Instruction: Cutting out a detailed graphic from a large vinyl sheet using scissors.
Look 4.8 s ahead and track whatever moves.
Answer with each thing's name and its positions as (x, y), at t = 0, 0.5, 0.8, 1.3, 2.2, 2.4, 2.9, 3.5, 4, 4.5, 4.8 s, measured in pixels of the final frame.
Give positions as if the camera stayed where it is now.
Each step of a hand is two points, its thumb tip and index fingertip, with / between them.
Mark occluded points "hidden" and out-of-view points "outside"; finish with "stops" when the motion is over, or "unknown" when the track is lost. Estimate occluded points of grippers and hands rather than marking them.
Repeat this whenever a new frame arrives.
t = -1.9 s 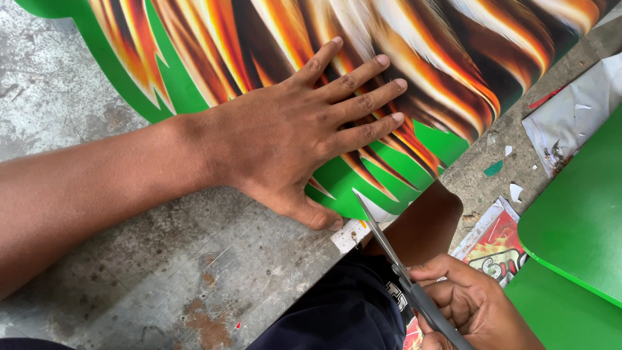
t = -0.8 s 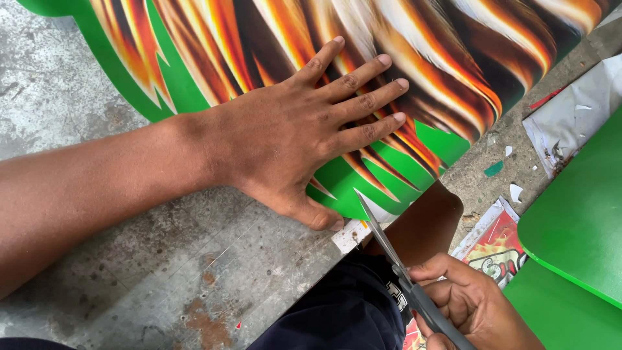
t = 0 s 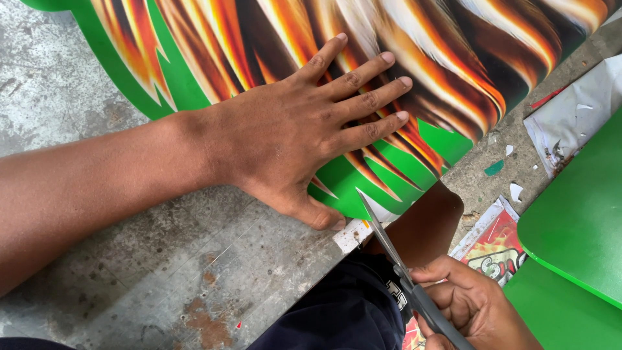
right hand: (421, 344)/(413, 283) (420, 345)/(412, 284) (418, 345)/(412, 285) (413, 343)/(414, 286) outside/(411, 288) (416, 349)/(412, 290) outside/(409, 290) (403, 347)/(401, 282) (409, 338)/(405, 277) (406, 337)/(405, 277) (398, 347)/(401, 282)

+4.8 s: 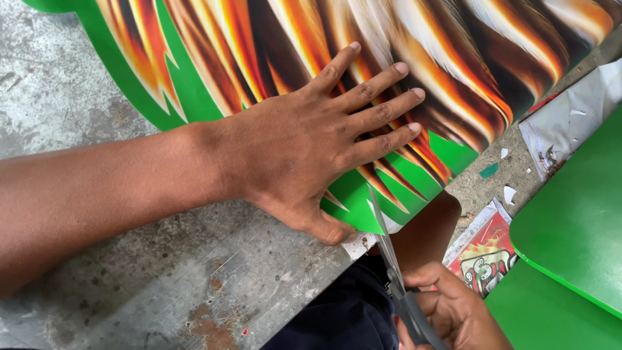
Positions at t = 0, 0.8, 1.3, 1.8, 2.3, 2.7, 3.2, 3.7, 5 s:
gray-handled scissors: (399, 288) (408, 277) (409, 270) (396, 301) (404, 276) (397, 256) (428, 271) (414, 250) (420, 250)
green vinyl sheet with orange fur graphic: (351, 74) (378, 50) (376, 40) (384, 68) (394, 39) (394, 14) (397, 12) (396, 12) (399, 18)
left hand: (354, 247)/(422, 130) (375, 251)/(433, 143) (400, 186)/(432, 106) (419, 211)/(453, 140) (382, 158)/(425, 86) (340, 99)/(369, 97) (366, 171)/(376, 182) (400, 191)/(351, 202) (370, 177)/(388, 192)
right hand: outside/(403, 288) (427, 324)/(385, 260) (436, 318)/(385, 254) outside/(372, 283) (410, 319)/(380, 252) (401, 301)/(386, 245) (439, 327)/(412, 263) (424, 302)/(394, 255) (428, 298)/(401, 257)

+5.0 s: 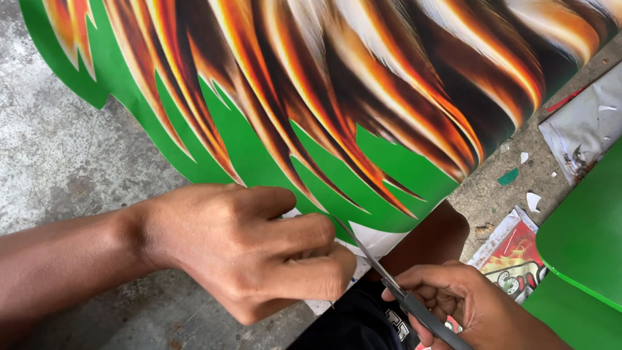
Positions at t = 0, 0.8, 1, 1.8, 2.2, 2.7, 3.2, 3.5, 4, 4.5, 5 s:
gray-handled scissors: (400, 295) (416, 289) (423, 285) (436, 281) (439, 281) (444, 279) (443, 281) (446, 280) (442, 284) (439, 285) (434, 280)
green vinyl sheet with orange fur graphic: (326, 87) (327, 92) (327, 93) (321, 98) (321, 99) (318, 99) (320, 99) (318, 98) (317, 97) (315, 94) (313, 92)
left hand: (302, 254)/(329, 262) (294, 261)/(320, 279) (291, 263)/(314, 279) (288, 255)/(288, 282) (294, 258)/(277, 282) (287, 253)/(292, 281) (283, 250)/(301, 279) (284, 255)/(301, 280) (290, 257)/(292, 281) (293, 249)/(277, 282) (295, 248)/(285, 269)
right hand: outside/(383, 300) (438, 330)/(397, 281) (445, 342)/(409, 272) (471, 344)/(419, 271) (474, 343)/(425, 272) (479, 343)/(428, 270) (479, 341)/(425, 272) (476, 342)/(427, 271) (475, 340)/(425, 280) (466, 339)/(421, 281) (460, 330)/(410, 283)

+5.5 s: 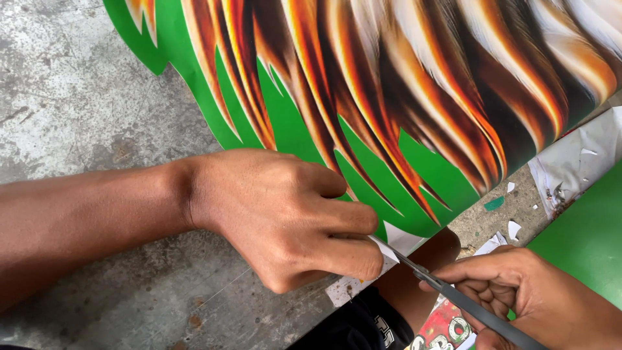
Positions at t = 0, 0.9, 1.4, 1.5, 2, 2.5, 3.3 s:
left hand: (341, 237)/(337, 254) (339, 232)/(333, 254) (339, 216)/(329, 249) (347, 225)/(328, 230) (327, 194)/(337, 212) (344, 209)/(338, 218) (340, 211)/(336, 223)
right hand: (463, 346)/(416, 286) (458, 347)/(421, 283) outside/(418, 293) outside/(414, 293) (450, 348)/(415, 292) (439, 335)/(407, 283) (441, 341)/(412, 284)

